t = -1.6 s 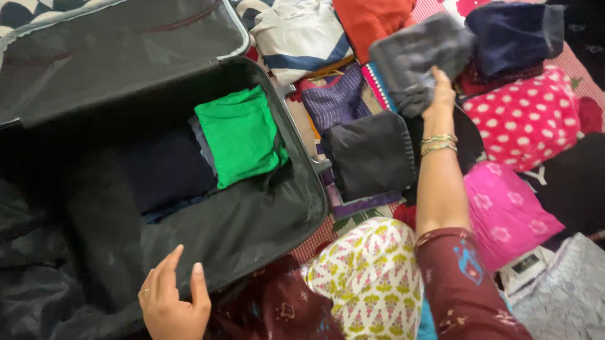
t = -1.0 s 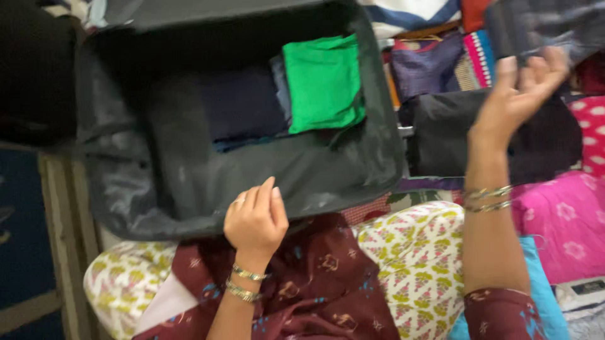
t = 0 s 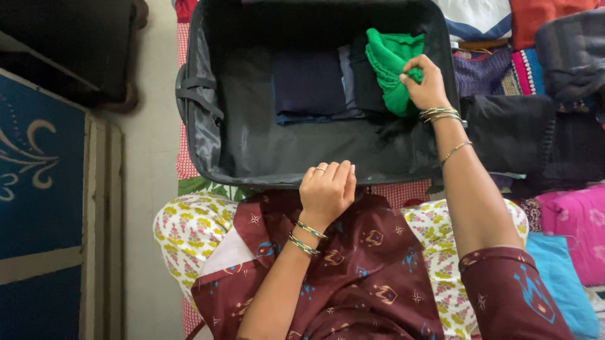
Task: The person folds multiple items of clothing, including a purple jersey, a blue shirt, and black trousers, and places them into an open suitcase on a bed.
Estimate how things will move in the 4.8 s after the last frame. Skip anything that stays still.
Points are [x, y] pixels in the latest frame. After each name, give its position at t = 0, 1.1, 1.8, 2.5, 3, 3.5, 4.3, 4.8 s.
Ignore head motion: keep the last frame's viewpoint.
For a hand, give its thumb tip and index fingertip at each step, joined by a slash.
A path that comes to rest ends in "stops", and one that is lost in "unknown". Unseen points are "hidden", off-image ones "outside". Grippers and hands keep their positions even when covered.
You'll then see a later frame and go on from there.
green leggings: [393, 68] [380, 182] [462, 242] [511, 246] [473, 239] [494, 240] [516, 250] [442, 239]
left hand: [353, 167]/[347, 167] [363, 186]/[365, 158] [407, 210]/[423, 213] [403, 213]/[407, 207] [408, 220]/[400, 200] [523, 296]/[537, 263] [507, 312]/[517, 290] [469, 335]/[478, 314]
right hand: [402, 77]/[408, 69] [397, 205]/[399, 178] [540, 261]/[562, 245] outside [540, 314]/[558, 295] [580, 283]/[576, 268] [599, 290]/[600, 272] [435, 298]/[438, 265]

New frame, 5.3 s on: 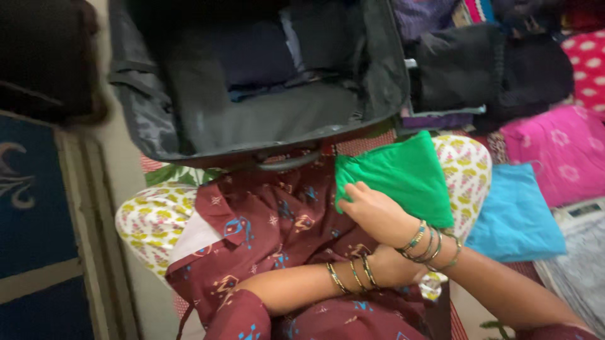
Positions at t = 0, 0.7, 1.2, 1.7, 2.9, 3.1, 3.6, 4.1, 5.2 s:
green leggings: [397, 181] [377, 179] [365, 181] [371, 186] [529, 70] [532, 74] [519, 71] stops
left hand: [424, 265]/[429, 250] [428, 252]/[422, 221] [422, 251]/[426, 214] [411, 227]/[430, 205] [381, 199]/[398, 173] [384, 198]/[399, 170] [384, 198]/[396, 168] [378, 194]/[392, 166] [269, 124]/[267, 135]
right hand: [355, 216]/[344, 209] [440, 167]/[445, 164] [412, 182]/[405, 170] [438, 203]/[429, 190] [557, 71]/[548, 56] [551, 74]/[545, 60] [515, 74]/[520, 66] [510, 68]/[532, 62] [488, 70]/[514, 56]

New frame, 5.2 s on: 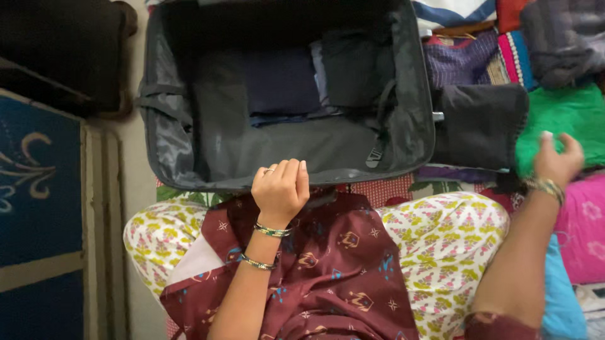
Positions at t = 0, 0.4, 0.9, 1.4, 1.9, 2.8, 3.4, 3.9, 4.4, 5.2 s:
navy garment with red and light blue panels: [282, 81] [282, 81] [282, 81] [279, 70] [277, 70] [281, 75] [279, 75] [280, 67] [265, 49] [274, 9]
left hand: [302, 162]/[298, 171] [295, 151]/[288, 162] [280, 117]/[282, 68] [259, 54]/[264, 67] [253, 50]/[258, 70] [281, 103]/[299, 62] [282, 101]/[292, 59] [277, 75]/[275, 53] [252, 37]/[255, 27] outside
right hand: [531, 136]/[561, 127] [337, 145]/[338, 137] [311, 154]/[312, 154] [314, 156]/[316, 158] [314, 155]/[316, 157] [314, 155]/[315, 158] [312, 154]/[315, 157] [312, 154]/[317, 157] [317, 150]/[318, 154] [313, 194]/[299, 193]

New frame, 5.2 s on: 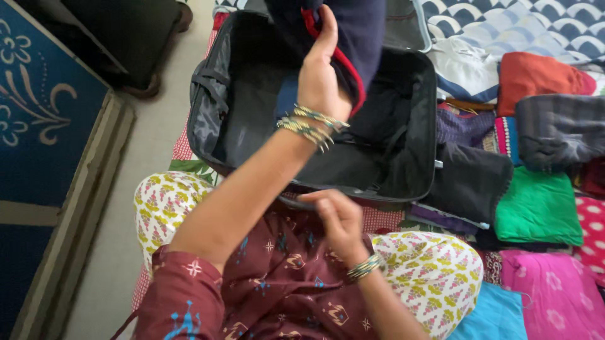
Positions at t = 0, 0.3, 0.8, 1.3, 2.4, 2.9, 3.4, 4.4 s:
navy garment with red and light blue panels: [338, 42] [345, 120] [333, 212] [362, 264] [385, 337] [438, 316] outside hidden
left hand: [331, 19]/[351, 8] [281, 126]/[321, 98] [260, 196]/[288, 177] [339, 314]/[394, 277] [351, 275]/[378, 254] [427, 290]/[450, 257] [424, 237]/[441, 217] [266, 146]/[272, 143]
right hand: [324, 199]/[311, 196] [318, 199]/[303, 184] [407, 254]/[386, 225] [420, 280]/[409, 256] [416, 339]/[406, 294] outside/[443, 333] outside [460, 226]/[464, 219]

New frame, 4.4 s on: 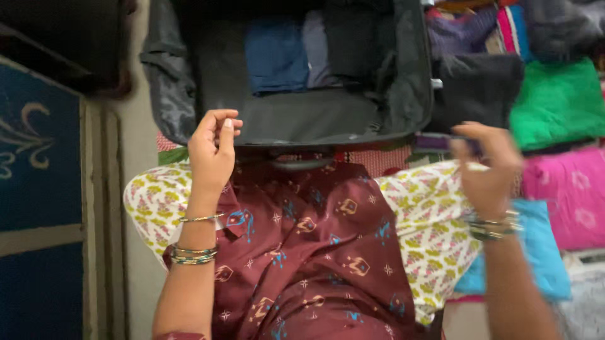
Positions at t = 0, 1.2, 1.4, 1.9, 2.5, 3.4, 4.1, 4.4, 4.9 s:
blue folded garment: [277, 55] [276, 53] [260, 36] [370, 136] [327, 160] [337, 184] [333, 142] [371, 169] [425, 177]
left hand: [232, 117]/[238, 112] [271, 56]/[266, 54] [265, 43]/[259, 30] [314, 163]/[344, 139] [335, 229]/[320, 184] [320, 217]/[321, 186] [237, 138]/[261, 130] [257, 153]/[283, 149] [303, 179]/[323, 175]
right hand: [464, 147]/[468, 138] [342, 107]/[340, 106] [342, 106]/[340, 106] [421, 120]/[381, 113] [371, 203]/[367, 188] [354, 203]/[347, 184] [417, 122]/[396, 114] [457, 117]/[428, 112] [512, 147]/[474, 137]

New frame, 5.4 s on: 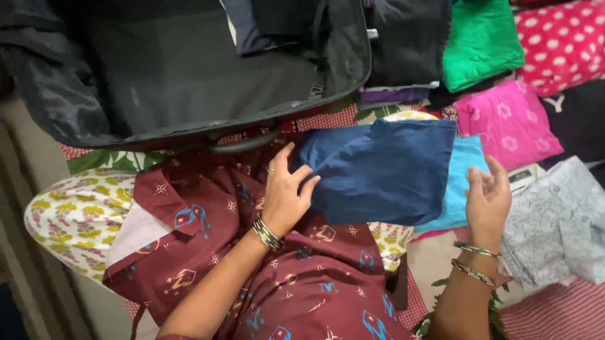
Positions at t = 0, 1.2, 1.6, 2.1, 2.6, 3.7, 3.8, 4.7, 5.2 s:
blue folded garment: [376, 172] [387, 170] [462, 199] [389, 195] [382, 187] outside outside hidden hidden
left hand: [320, 181]/[311, 174] [395, 197]/[398, 155] [437, 233]/[440, 178] [372, 184]/[368, 158] [419, 203]/[443, 184] [356, 142]/[367, 120] [350, 144]/[360, 124] [201, 109]/[182, 79] [242, 52]/[234, 15]
right hand: [472, 169]/[483, 158] [444, 181]/[450, 170] [522, 213]/[519, 183] [442, 197]/[456, 162] [417, 200]/[426, 180] outside outside [286, 63]/[286, 53] [282, 51]/[290, 64]

